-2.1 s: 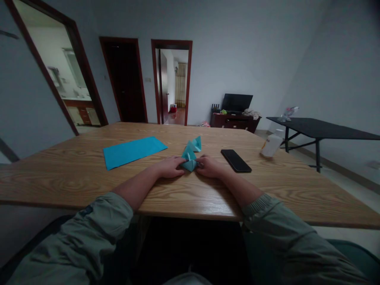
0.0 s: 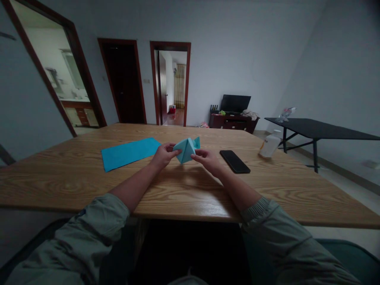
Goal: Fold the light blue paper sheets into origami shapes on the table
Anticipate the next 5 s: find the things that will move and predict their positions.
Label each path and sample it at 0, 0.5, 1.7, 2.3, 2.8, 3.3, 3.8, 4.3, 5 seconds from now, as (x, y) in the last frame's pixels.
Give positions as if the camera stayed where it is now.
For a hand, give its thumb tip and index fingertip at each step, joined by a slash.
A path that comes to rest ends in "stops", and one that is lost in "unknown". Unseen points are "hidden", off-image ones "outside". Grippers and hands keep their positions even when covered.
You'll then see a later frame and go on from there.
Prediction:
light blue origami boat: (186, 150) (203, 138) (196, 144) stops
bright blue paper sheet: (132, 153) (132, 153) (159, 163) (174, 171) (178, 169) (191, 165) (194, 166) (188, 172) (192, 173)
left hand: (182, 151)/(179, 147) (179, 149)/(177, 148) (171, 157)/(174, 155) (168, 165)/(166, 158) (174, 164)/(171, 157) (168, 163)/(165, 158) (173, 164)/(169, 159) unknown
right hand: (192, 156)/(189, 155) (208, 145)/(206, 144) (195, 151)/(201, 143) (200, 150)/(199, 151) (198, 156)/(199, 152) (212, 149)/(211, 149) (215, 138)/(202, 145) (185, 170)/(185, 160) (197, 154)/(196, 152)

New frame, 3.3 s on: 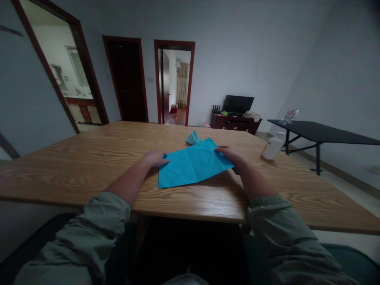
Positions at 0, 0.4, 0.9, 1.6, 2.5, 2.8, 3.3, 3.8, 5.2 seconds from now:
bright blue paper sheet: (193, 165) (195, 165) (189, 171) (193, 172) (187, 167) (189, 157) (191, 168) (188, 164) (185, 161)
right hand: (215, 150)/(213, 149) (218, 138)/(205, 145) (186, 170)/(187, 160) (199, 153)/(199, 151) (194, 162)/(192, 155) (198, 156)/(196, 152) (198, 157)/(196, 149) (196, 155)/(195, 156) (194, 158)/(192, 160)

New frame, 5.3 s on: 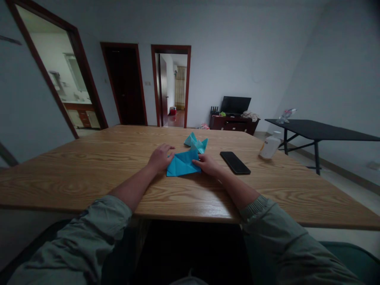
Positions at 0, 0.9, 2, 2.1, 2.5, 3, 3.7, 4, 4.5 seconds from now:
bright blue paper sheet: (184, 164) (182, 162) (187, 150) (187, 151) (187, 157) (184, 159) (184, 168) (182, 168) (179, 168)
left hand: (177, 155)/(177, 151) (186, 171)/(181, 158) (169, 145)/(170, 145) (169, 145)/(169, 144) (175, 150)/(171, 145) (174, 154)/(173, 145) (173, 161)/(169, 156) stops
right hand: (191, 162)/(190, 163) (194, 167)/(192, 166) (199, 151)/(201, 146) (200, 151)/(199, 149) (200, 153)/(198, 152) (202, 158)/(196, 147) (199, 165)/(200, 154) (192, 172)/(190, 163) (186, 175)/(187, 162)

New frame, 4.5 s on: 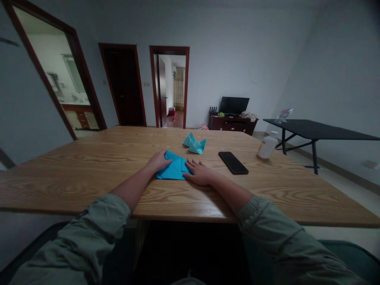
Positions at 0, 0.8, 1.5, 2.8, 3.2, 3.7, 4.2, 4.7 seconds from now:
left hand: (171, 160)/(168, 154) (181, 169)/(183, 167) (181, 175)/(184, 166) (180, 169)/(182, 166) (183, 177)/(183, 167) (180, 170)/(182, 168) (175, 165)/(178, 161) (170, 169)/(164, 163)
right hand: (184, 175)/(185, 162) (186, 177)/(184, 165) (188, 176)/(183, 171) (189, 180)/(186, 166) (189, 171)/(188, 169) (191, 167)/(189, 166) (197, 164)/(193, 160) (200, 165)/(197, 160)

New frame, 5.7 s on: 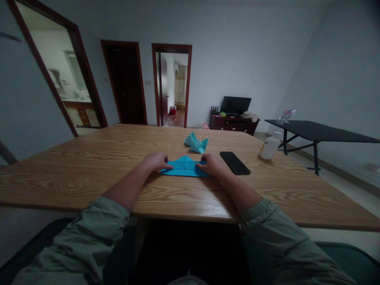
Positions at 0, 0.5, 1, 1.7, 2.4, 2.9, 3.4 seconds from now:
left hand: (172, 168)/(166, 164) (171, 164)/(169, 162) (168, 165)/(172, 165) (170, 163)/(174, 162) stops
right hand: (197, 164)/(202, 162) (200, 162)/(203, 157) (199, 161)/(200, 152) (197, 169)/(193, 155) (199, 162)/(197, 158) (199, 161)/(204, 161) (200, 161)/(205, 160)

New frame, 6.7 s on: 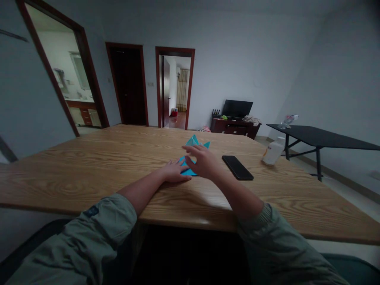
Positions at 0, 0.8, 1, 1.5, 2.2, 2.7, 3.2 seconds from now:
bright blue paper sheet: (186, 167) (194, 168) (194, 164) (182, 143) (183, 146) (186, 150) (190, 165)
right hand: (190, 160)/(184, 152) (198, 161)/(200, 163) (199, 159)/(199, 159) (202, 148)/(196, 154) (188, 157)/(189, 160) (193, 160)/(191, 158) (202, 165)/(199, 162)

